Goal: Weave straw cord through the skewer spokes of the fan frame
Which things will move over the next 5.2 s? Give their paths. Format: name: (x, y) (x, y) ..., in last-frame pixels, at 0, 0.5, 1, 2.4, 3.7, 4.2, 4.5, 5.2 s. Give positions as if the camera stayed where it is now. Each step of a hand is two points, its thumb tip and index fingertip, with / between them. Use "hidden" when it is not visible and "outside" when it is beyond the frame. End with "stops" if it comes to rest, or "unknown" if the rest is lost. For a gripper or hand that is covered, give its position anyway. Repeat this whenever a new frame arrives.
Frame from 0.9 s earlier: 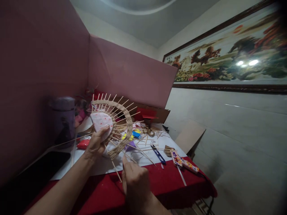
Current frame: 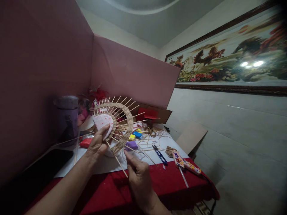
woven fan frame with skewer spokes and pink center: (114, 125) (116, 124) (118, 120) (126, 123) (128, 126) (129, 127) (125, 124) (125, 129)
thin straw cord: (125, 152) (122, 154) (128, 153) (141, 150) (152, 148) (146, 143) (143, 137) (142, 144)
left hand: (110, 126)/(111, 124) (109, 124)/(111, 123) (118, 130)/(117, 124) (124, 136)/(129, 133) (122, 135)/(127, 134) (123, 132)/(128, 134) (122, 130)/(127, 130) (130, 137)/(134, 137)
right hand: (128, 163)/(123, 151) (122, 162)/(120, 154) (129, 157)/(127, 151) (139, 147)/(136, 154) (158, 150)/(158, 152) (141, 142)/(143, 147) (136, 139)/(137, 140) (134, 140)/(132, 139)

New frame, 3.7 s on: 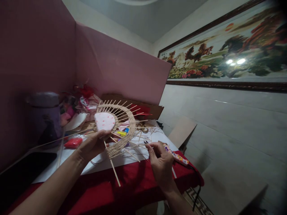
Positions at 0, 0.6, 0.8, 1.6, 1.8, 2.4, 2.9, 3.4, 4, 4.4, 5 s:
woven fan frame with skewer spokes and pink center: (116, 124) (117, 125) (113, 122) (114, 127) (113, 128) (112, 129) (111, 128) (109, 126) (110, 126) (109, 131) (118, 125)
thin straw cord: (141, 145) (136, 140) (133, 134) (132, 141) (132, 141) (130, 141) (130, 140) (131, 133) (137, 129) (137, 130) (141, 129)
left hand: (110, 133)/(115, 133) (111, 131)/(116, 132) (110, 128)/(115, 128) (119, 135)/(123, 134) (121, 138)/(124, 137) (122, 140)/(124, 137) (117, 136)/(119, 134) (112, 133)/(115, 129) (113, 134)/(117, 131) (113, 138)/(117, 134) (119, 138)/(125, 135)
right hand: (146, 146)/(146, 148) (131, 140)/(132, 144) (125, 137)/(127, 137) (124, 138)/(122, 137) (123, 140)/(122, 137) (122, 140)/(122, 138) (120, 139)/(120, 139) (131, 132)/(132, 135) (140, 129)/(140, 131) (140, 129)/(139, 131) (143, 129)/(142, 130)

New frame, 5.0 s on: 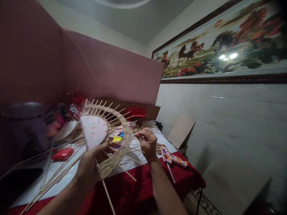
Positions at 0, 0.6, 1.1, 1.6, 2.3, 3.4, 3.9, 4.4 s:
woven fan frame with skewer spokes and pink center: (108, 133) (108, 131) (109, 134) (107, 134) (107, 136) (113, 137) (108, 131) (118, 118)
thin straw cord: (134, 134) (132, 137) (131, 137) (134, 134) (137, 133) (137, 135) (131, 141) hidden
left hand: (109, 146)/(116, 143) (106, 144)/(114, 140) (103, 143)/(110, 139) (101, 142)/(109, 136) (100, 144)/(108, 141) (102, 146)/(110, 151) (105, 142)/(117, 139) (118, 126)/(128, 132)
right hand: (136, 134)/(135, 135) (133, 137)/(133, 138) (130, 137)/(132, 139) (137, 133)/(136, 134) (141, 131)/(141, 133) (133, 135)/(132, 135) (124, 143)/(125, 143) (131, 137)/(131, 139)

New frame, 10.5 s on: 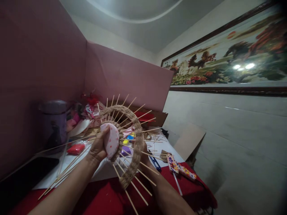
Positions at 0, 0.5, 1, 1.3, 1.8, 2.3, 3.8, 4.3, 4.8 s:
woven fan frame with skewer spokes and pink center: (120, 140) (118, 142) (114, 141) (112, 141) (109, 139) (110, 139) (111, 138) (110, 137) (109, 136)
thin straw cord: hidden (143, 137) (140, 137) (139, 137) (141, 138) (142, 139) (133, 143) (132, 142) (134, 141)
right hand: (131, 141)/(131, 139) (142, 134)/(142, 136) (143, 136)/(142, 136) (142, 137)/(143, 138) (145, 137)/(145, 138) (147, 136)/(145, 138) (134, 144)/(132, 142) (134, 142)/(132, 140) (139, 140)/(137, 143)

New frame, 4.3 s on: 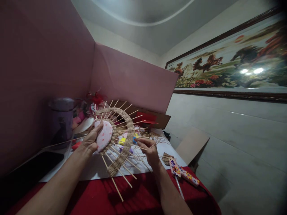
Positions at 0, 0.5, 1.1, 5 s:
woven fan frame with skewer spokes and pink center: (113, 136) (112, 135) (110, 132) (109, 130)
thin straw cord: (135, 142) (137, 141) (133, 145) (130, 149)
left hand: (104, 124)/(106, 124) (102, 123)/(104, 123) (100, 123)/(103, 123) (96, 124)/(99, 121)
right hand: (137, 142)/(135, 140) (142, 140)/(140, 143) (136, 147)/(134, 147) (131, 153)/(126, 148)

